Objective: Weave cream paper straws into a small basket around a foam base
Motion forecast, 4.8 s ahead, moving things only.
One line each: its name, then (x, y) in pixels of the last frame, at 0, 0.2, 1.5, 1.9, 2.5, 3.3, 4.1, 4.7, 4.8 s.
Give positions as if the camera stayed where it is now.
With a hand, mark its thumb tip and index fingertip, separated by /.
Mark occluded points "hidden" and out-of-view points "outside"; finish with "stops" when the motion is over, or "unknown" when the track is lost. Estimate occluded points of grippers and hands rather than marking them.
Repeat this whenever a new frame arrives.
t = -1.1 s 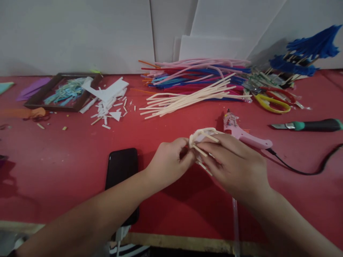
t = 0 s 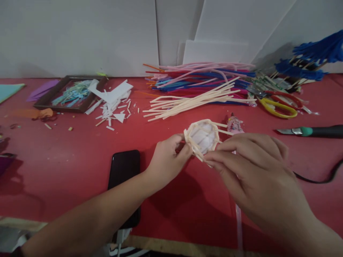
pink hot glue gun: (235, 126) (235, 126) (306, 124) (271, 165) (256, 172) (251, 172) (251, 173) (258, 170) (260, 168)
right hand: (214, 157)/(207, 159) (200, 165)/(199, 168) (277, 143)/(269, 122) (263, 173)/(253, 160) (250, 168)/(241, 158) (248, 169)/(240, 158) (246, 169)/(240, 161) (256, 168)/(248, 165) (256, 168)/(248, 164)

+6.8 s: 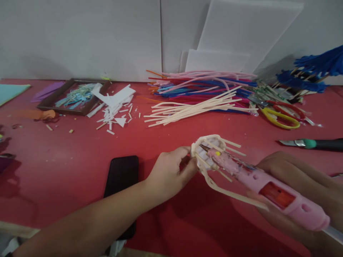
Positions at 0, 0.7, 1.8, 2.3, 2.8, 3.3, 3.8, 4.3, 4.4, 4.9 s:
cream straw basket with white foam base: (208, 152) (207, 153) (201, 148) (200, 148) (203, 151) (201, 147) (200, 146) (189, 140) (193, 140) (194, 142)
pink hot glue gun: (264, 186) (264, 184) (245, 152) (247, 144) stops
left hand: (196, 159)/(197, 163) (195, 159)/(196, 163) (189, 150)/(192, 157) (189, 152)/(191, 159) (191, 158)/(190, 164) (189, 155)/(189, 159) (187, 152)/(187, 156) (182, 147)/(182, 149) (184, 148)/(184, 149) (182, 153)/(182, 156)
right hand: (264, 183)/(256, 181) (255, 182)/(257, 182) (259, 147)/(241, 143) (237, 196)/(230, 177) (235, 169)/(219, 170) (214, 154)/(210, 161) (212, 152)/(206, 157) (197, 142)/(194, 144) (197, 141)/(196, 143) (197, 143)/(197, 148)

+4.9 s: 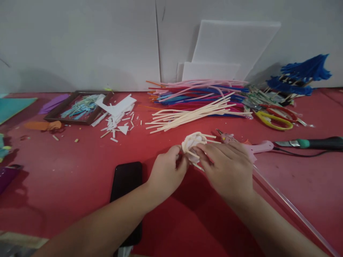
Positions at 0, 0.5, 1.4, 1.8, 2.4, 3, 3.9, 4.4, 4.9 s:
cream straw basket with white foam base: (195, 146) (199, 147) (202, 147) (202, 147) (201, 149) (201, 149) (198, 152) (198, 152) (196, 149)
left hand: (184, 157)/(184, 161) (187, 157)/(189, 158) (192, 160)/(201, 149) (192, 155)/(200, 152) (191, 158)/(197, 160) (191, 155)/(194, 147) (190, 159)/(190, 156) (190, 156)/(189, 157) (187, 152)/(186, 154)
right hand: (197, 147)/(198, 152) (197, 147)/(197, 150) (202, 149)/(196, 151) (203, 149)/(199, 157) (201, 150)/(198, 157) (200, 149)/(202, 155) (197, 151)/(193, 152) (196, 153)/(193, 153) (197, 156)/(194, 160)

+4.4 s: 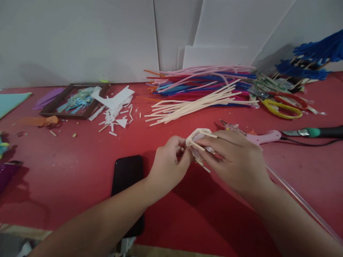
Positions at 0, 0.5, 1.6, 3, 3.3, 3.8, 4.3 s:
cream straw basket with white foam base: (200, 143) (198, 141) (200, 141) (202, 139) (202, 142) (196, 136) (190, 125)
left hand: (191, 148)/(190, 149) (188, 143)/(187, 146) (192, 144)/(187, 149) (193, 144)/(192, 141) (197, 142)/(191, 144) (187, 140)/(183, 142) (179, 136)/(175, 138)
right hand: (198, 145)/(195, 145) (199, 147)/(196, 151) (201, 146)/(195, 150) (217, 136)/(208, 137) (212, 139)/(208, 133) (194, 159)/(191, 164) (187, 159)/(184, 165)

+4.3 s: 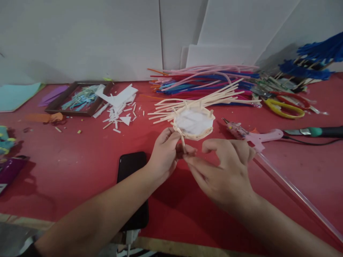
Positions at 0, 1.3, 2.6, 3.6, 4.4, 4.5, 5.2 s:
cream straw basket with white foam base: (193, 122) (200, 133) (206, 134) (206, 137) (208, 135) stops
pink hot glue gun: (252, 136) hidden (241, 154) (239, 161) (248, 157) stops
left hand: (182, 133)/(179, 135) (187, 136)/(185, 140) (194, 138)/(190, 144) (195, 141)/(192, 147) stops

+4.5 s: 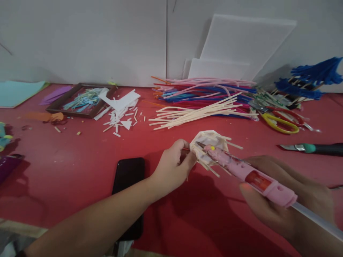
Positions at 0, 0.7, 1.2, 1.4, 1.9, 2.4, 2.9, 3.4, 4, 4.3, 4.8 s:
cream straw basket with white foam base: (209, 147) (209, 147) (208, 150) (207, 150) (206, 149) (199, 142) (200, 142) (199, 146) (199, 147) (200, 149) (208, 154)
pink hot glue gun: (249, 173) (247, 172) (249, 170) (249, 169) (242, 168) (298, 158) (252, 147) stops
left hand: (197, 150)/(192, 156) (197, 151)/(192, 157) (198, 151)/(193, 158) (196, 151)/(193, 157) (196, 152)/(193, 157) (184, 145)/(185, 147) (188, 146)/(186, 149) (190, 150)/(187, 155) (189, 151)/(187, 154) (189, 154)/(188, 157) (194, 160)/(192, 161)
right hand: (246, 174)/(240, 169) (245, 174)/(241, 169) (247, 174)/(249, 180) (249, 174)/(249, 179) (246, 172)/(240, 168) (281, 169)/(276, 158) (271, 141)/(250, 138) (195, 171)/(191, 164) (202, 171)/(194, 169) (214, 167)/(203, 166) (207, 161)/(203, 158)

